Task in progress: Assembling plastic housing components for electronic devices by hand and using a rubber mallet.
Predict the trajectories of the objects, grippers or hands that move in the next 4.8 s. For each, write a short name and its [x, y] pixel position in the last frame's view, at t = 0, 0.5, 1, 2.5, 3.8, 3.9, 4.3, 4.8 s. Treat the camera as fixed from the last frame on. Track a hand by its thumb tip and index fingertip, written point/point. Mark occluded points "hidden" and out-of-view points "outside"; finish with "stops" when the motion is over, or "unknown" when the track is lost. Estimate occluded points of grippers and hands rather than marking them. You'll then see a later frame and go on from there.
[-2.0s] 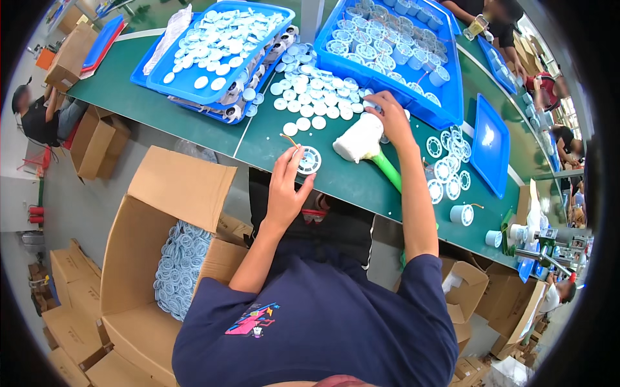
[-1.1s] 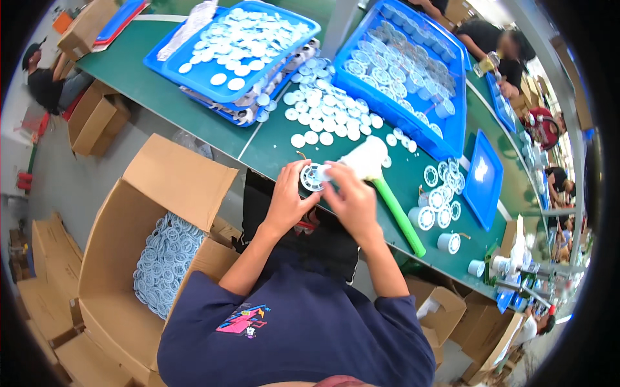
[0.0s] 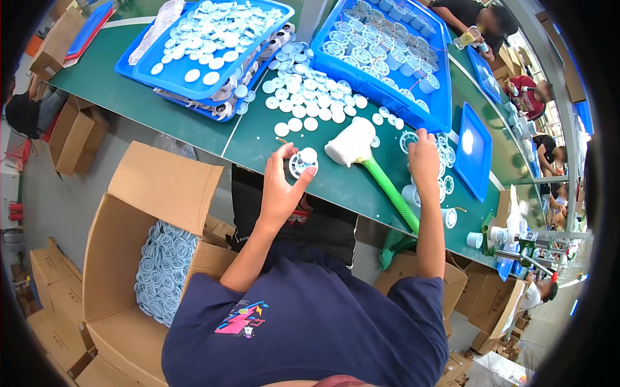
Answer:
white-headed mallet with green handle: [367, 160] [367, 160] [367, 160] [367, 160] [367, 160] [367, 160] [379, 159] [364, 138]
pale blue slotted ring: [409, 142] [390, 154] [389, 152] [302, 160] [306, 163] stops
right hand: [414, 144]/[417, 135] [388, 164]/[395, 145] [382, 164]/[392, 145] [299, 175]/[313, 143] [307, 181]/[312, 151] [324, 174]/[330, 149] [373, 170]/[378, 157] [357, 149]/[361, 136]

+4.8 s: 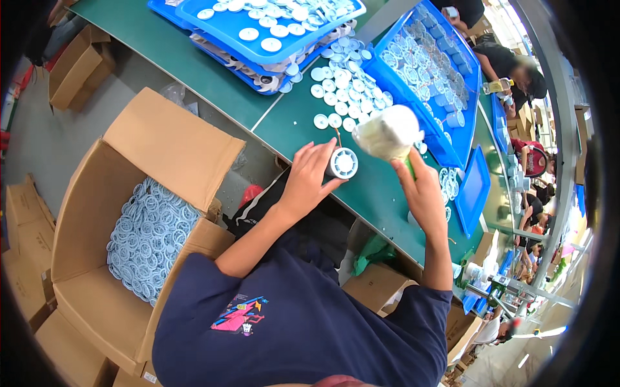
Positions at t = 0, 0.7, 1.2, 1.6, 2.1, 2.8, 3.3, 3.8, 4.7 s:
white-headed mallet with green handle: [402, 157] [379, 219] [388, 192] [384, 186] [379, 179] [377, 187] [378, 185] stops
light blue cylindrical housing with wire: [341, 164] [340, 162] [339, 169] [375, 218] [418, 197] [424, 204] stops
small pale blue disc cap: [344, 163] [344, 165] [343, 166] [377, 218] [419, 197] [425, 205] stops
pale blue slotted ring: [344, 163] [344, 165] [343, 166] [377, 218] [419, 197] [425, 205] stops
left hand: [344, 181]/[334, 139] [344, 172]/[332, 132] [337, 178]/[333, 132] [366, 223]/[373, 188] [405, 204]/[415, 179] [402, 83]/[400, 57] [394, 74]/[398, 62] [388, 71]/[390, 59] [425, 81]/[439, 75]
right hand: [392, 165]/[396, 152] [366, 212]/[376, 197] [375, 194]/[388, 177] [376, 189]/[393, 176] [368, 190]/[384, 179] stops

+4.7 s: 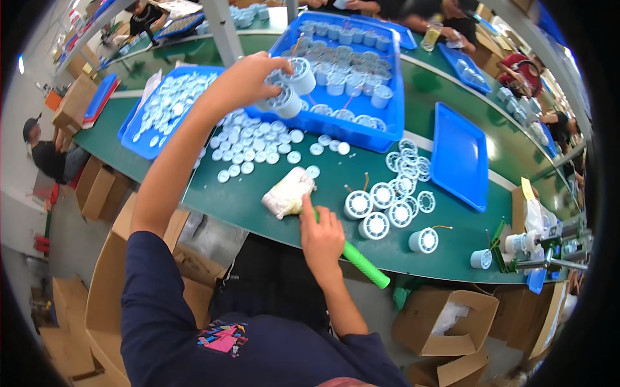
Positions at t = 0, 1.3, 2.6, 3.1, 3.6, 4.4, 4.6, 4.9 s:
white-headed mallet with green handle: [306, 205] [308, 218] stops
light blue cylindrical housing with wire: [284, 101] [270, 210] [270, 222] [277, 227] stops
light blue cylindrical housing with wire: [300, 75] [263, 183] stops
light blue cylindrical housing with wire: [277, 78] [239, 170] stops
small pale blue disc cap: [312, 171] [316, 174] [270, 221] [277, 225] stops
pale blue slotted ring: hidden hidden hidden [414, 164] [371, 184] [280, 222] stops
left hand: [275, 92]/[287, 76] [278, 227]/[268, 200] [279, 235]/[269, 206] [287, 241]/[274, 213] stops
right hand: [305, 219]/[307, 196] [314, 180]/[319, 167] [356, 172]/[359, 165] [411, 164]/[419, 163] [313, 216]/[320, 201] [274, 233]/[285, 209] stops

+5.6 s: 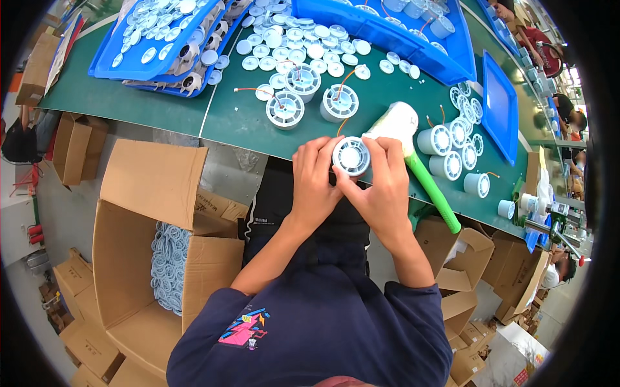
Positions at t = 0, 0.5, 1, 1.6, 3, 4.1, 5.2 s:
white-headed mallet with green handle: [409, 157] [409, 157] [405, 153] [424, 189] [434, 204] [422, 153] [426, 158]
light blue cylindrical housing with wire: [351, 158] [350, 159] [352, 157] [353, 158] [374, 154] [440, 112] [440, 112]
light blue cylindrical housing with wire: [339, 103] [339, 103] [339, 103] [339, 103] [339, 103] [339, 103] [355, 132]
small pale blue disc cap: [351, 156] [350, 157] [353, 155] [354, 157] [375, 152] [442, 111] [442, 111]
pale blue slotted ring: [351, 156] [350, 157] [353, 155] [354, 157] [375, 152] [442, 111] [442, 111]
small pale blue disc cap: [362, 72] [362, 72] [362, 72] [362, 72] [362, 72] [362, 72] [370, 106]
left hand: [354, 174]/[341, 138] [361, 176]/[340, 138] [359, 176]/[340, 138] [362, 176]/[346, 134] [369, 170]/[362, 136] [347, 158]/[344, 135] [353, 150]/[354, 115]
right hand: [341, 172]/[366, 142] [344, 172]/[365, 143] [395, 160]/[413, 134] [425, 192]/[418, 185] [419, 207]/[436, 187] [414, 164]/[422, 142] [378, 107]/[370, 94]

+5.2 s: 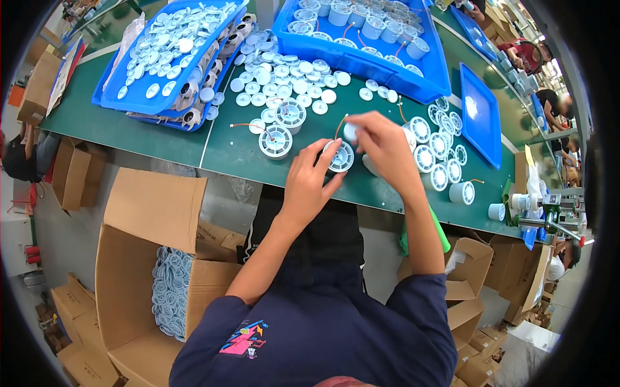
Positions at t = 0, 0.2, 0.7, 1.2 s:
small pale blue disc cap: [351, 132] [340, 153] stops
right hand: [359, 132]/[350, 121] [348, 155]/[341, 144] [449, 123]/[453, 119] [442, 130]/[448, 122]

